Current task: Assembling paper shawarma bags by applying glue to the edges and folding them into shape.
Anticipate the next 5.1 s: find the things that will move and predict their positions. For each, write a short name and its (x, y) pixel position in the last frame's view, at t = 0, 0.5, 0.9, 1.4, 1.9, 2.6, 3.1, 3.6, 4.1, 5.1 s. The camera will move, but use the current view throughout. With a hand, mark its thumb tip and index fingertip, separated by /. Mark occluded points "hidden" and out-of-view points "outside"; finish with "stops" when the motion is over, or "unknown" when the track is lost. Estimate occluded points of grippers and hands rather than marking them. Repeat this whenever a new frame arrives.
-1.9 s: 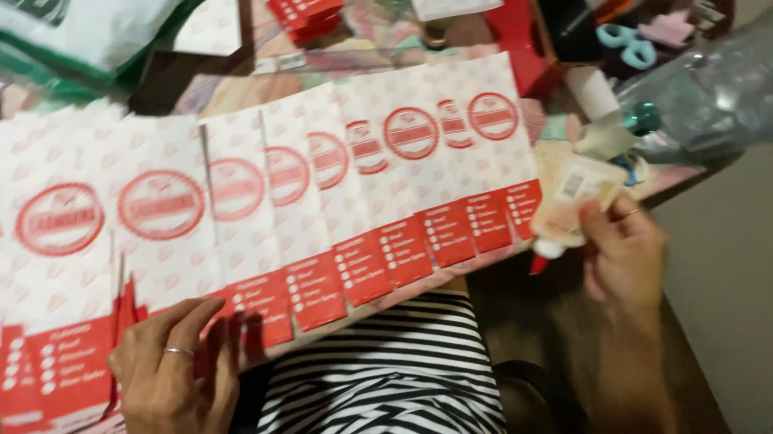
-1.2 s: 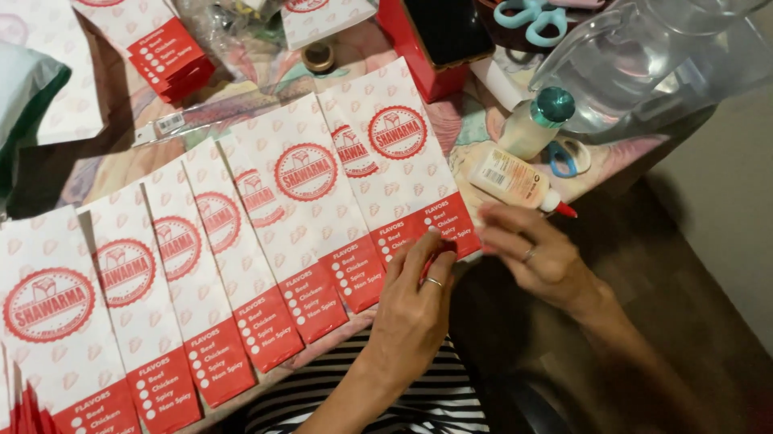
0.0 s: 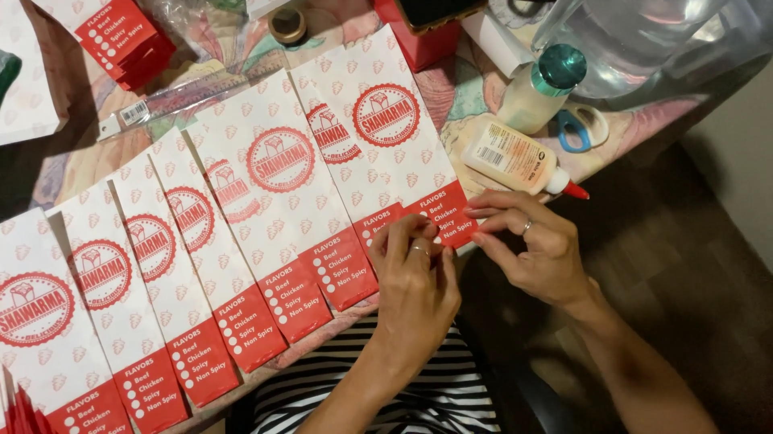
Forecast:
red and white shawarma bag: (344, 164) (344, 164) (344, 164) (344, 164) (350, 165) (353, 170) (349, 173) (346, 175) (344, 178) (297, 210)
left hand: (444, 245)/(437, 240) (443, 248)/(433, 244) (465, 240)/(438, 231) (448, 254)/(439, 235) (381, 290)/(380, 270) (386, 292)/(394, 281) (393, 274)/(387, 276) (397, 276)/(391, 274) (399, 275)/(394, 262) (342, 319)/(338, 302)
right hand: (473, 233)/(479, 230) (466, 213)/(480, 206) (464, 213)/(476, 211) (461, 212)/(476, 206) (421, 275)/(413, 248) (443, 275)/(435, 263) (422, 260)/(429, 259) (419, 246)/(424, 248) (421, 245)/(423, 249) (374, 307)/(362, 289)

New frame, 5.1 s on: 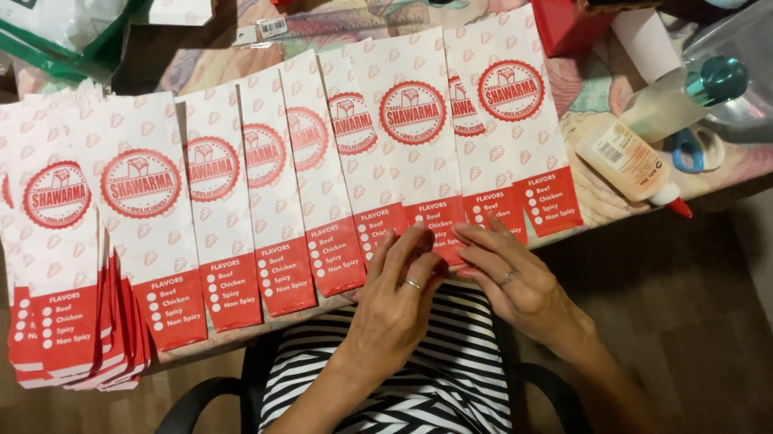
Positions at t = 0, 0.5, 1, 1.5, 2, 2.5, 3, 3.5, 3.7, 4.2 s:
red and white shawarma bag: (422, 147) (419, 152) (418, 152) (419, 151) (418, 149) (419, 153) (452, 130) (456, 122) stops
left hand: (434, 272)/(435, 256) (431, 271)/(426, 268) (433, 260)/(425, 243) (459, 258)/(434, 247) (419, 261)/(429, 243) (409, 274)/(429, 246) (373, 289)/(362, 270) (381, 292)/(384, 277) (381, 296)/(380, 282) (382, 279)/(378, 279)
right hand: (461, 270)/(460, 249) (472, 267)/(466, 256) (458, 245)/(465, 235) (460, 239)/(464, 232) (461, 241)/(466, 229) (477, 241)/(464, 232) (464, 242)/(461, 215) (414, 283)/(406, 266) (425, 287)/(418, 270) (416, 269)/(417, 265)

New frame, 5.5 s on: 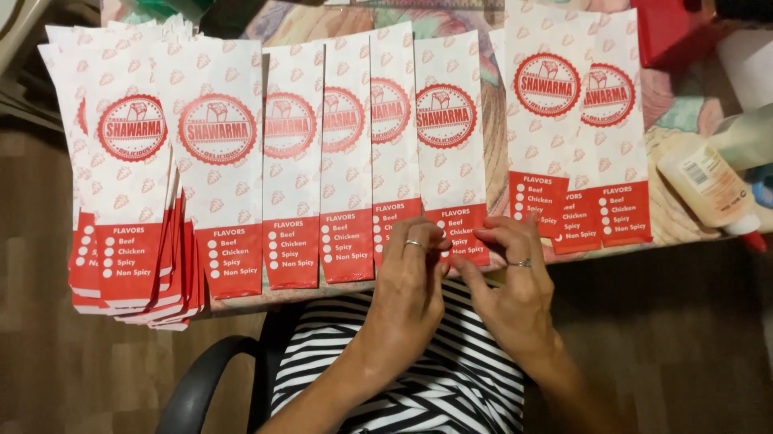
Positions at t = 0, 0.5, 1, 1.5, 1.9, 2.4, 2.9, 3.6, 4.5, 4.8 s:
red and white shawarma bag: (394, 147) (394, 147) (394, 147) (397, 157) (397, 158) (395, 158) (385, 160) (363, 171) (283, 187) (283, 187)
left hand: (432, 257)/(443, 238) (432, 261)/(446, 231) (383, 284)/(374, 266) (398, 286)/(398, 270) (396, 287)/(395, 278) (397, 267)/(386, 254) (419, 262)/(396, 248) (379, 291)/(402, 275) (316, 303)/(326, 287) (325, 287)/(330, 286)
right hand: (455, 257)/(481, 235) (489, 248)/(482, 237) (476, 252)/(471, 229) (430, 284)/(426, 265) (437, 282)/(432, 271) (424, 258)/(431, 247) (434, 259)/(430, 249) (456, 257)/(441, 251) (376, 298)/(369, 283) (368, 281)/(370, 281)

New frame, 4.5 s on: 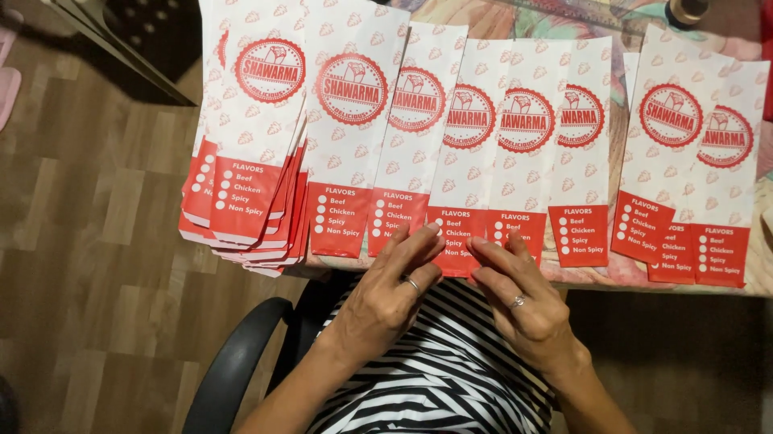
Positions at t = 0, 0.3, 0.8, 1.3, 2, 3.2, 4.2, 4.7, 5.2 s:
red and white shawarma bag: (465, 154) (465, 152) (467, 149) (463, 154) (478, 153) (559, 148) stops
red and white shawarma bag: (409, 139) (409, 139) (409, 139) (409, 139) (409, 142) (463, 149) stops
left hand: (426, 277)/(437, 264) (436, 264)/(439, 264) (427, 259)/(439, 238) (431, 258)/(436, 238) (427, 265)/(429, 252) (436, 276)/(439, 255) (434, 263)/(427, 262) (461, 257)/(435, 239) (425, 257)/(432, 237)
right hand: (477, 285)/(475, 270) (477, 267)/(479, 267) (480, 254)/(482, 247) (481, 257)/(478, 249) (482, 258)/(473, 245) (461, 278)/(467, 258) (468, 259)/(481, 262) (474, 256)/(472, 247) (460, 257)/(472, 242)

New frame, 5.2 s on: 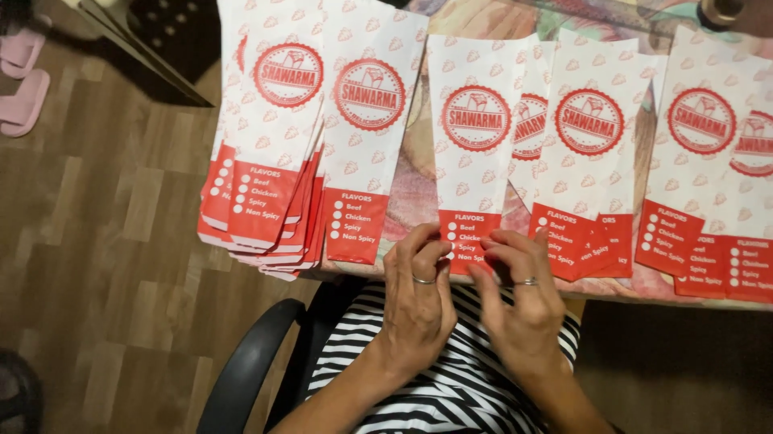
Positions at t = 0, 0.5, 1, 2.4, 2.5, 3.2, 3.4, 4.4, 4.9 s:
red and white shawarma bag: (473, 154) (472, 159) (504, 163) (512, 158) stops
red and white shawarma bag: (366, 134) (362, 138) (405, 154) (438, 156) (437, 157) (439, 155) (438, 154) (436, 153) (445, 154)
left hand: (439, 263)/(446, 243) (413, 246)/(393, 212) (509, 280)/(477, 223) (396, 281)/(406, 270) (404, 282)/(406, 265) (408, 262)/(402, 245) (395, 261)/(404, 240) (427, 265)/(403, 237) (394, 273)/(401, 257)
right hand: (474, 264)/(487, 250) (492, 271)/(475, 251) (513, 276)/(514, 249) (459, 297)/(447, 276) (453, 292)/(446, 276) (429, 268)/(444, 249) (447, 264)/(444, 249) (460, 262)/(451, 238) (468, 268)/(463, 243)

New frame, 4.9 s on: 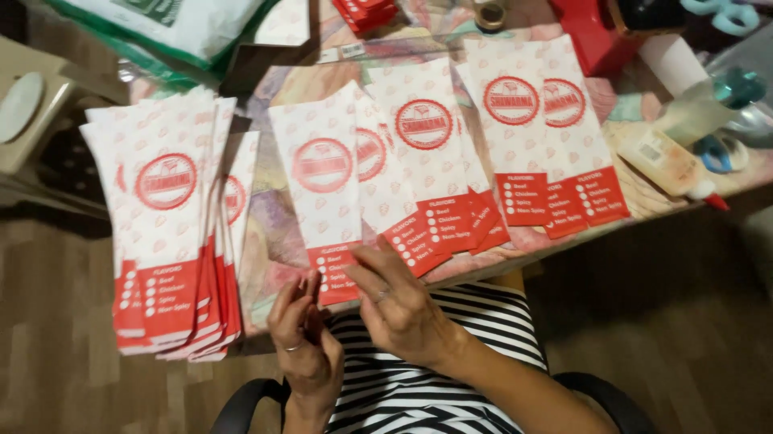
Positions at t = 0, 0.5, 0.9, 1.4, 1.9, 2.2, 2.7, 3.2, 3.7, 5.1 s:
red and white shawarma bag: (326, 197) (323, 206) (337, 198) (342, 185) (342, 185) (342, 185) (342, 185) (342, 185) (342, 185) (376, 132)
left hand: (312, 315)/(308, 298) (269, 345)/(251, 341) (294, 322)/(251, 310) (259, 338)/(266, 311) (268, 334)/(275, 321) (267, 336)/(276, 318) (267, 337)/(276, 323) (269, 334)/(268, 324) (259, 327)/(254, 337) (404, 179)/(368, 154)
right hand: (368, 286)/(348, 267) (327, 346)/(300, 345) (358, 317)/(316, 304) (366, 318)/(360, 298) (368, 322)/(340, 305) (394, 320)/(373, 306) (400, 314)/(375, 302) (407, 303)/(394, 290) (470, 256)/(482, 218) (477, 141)/(511, 101)

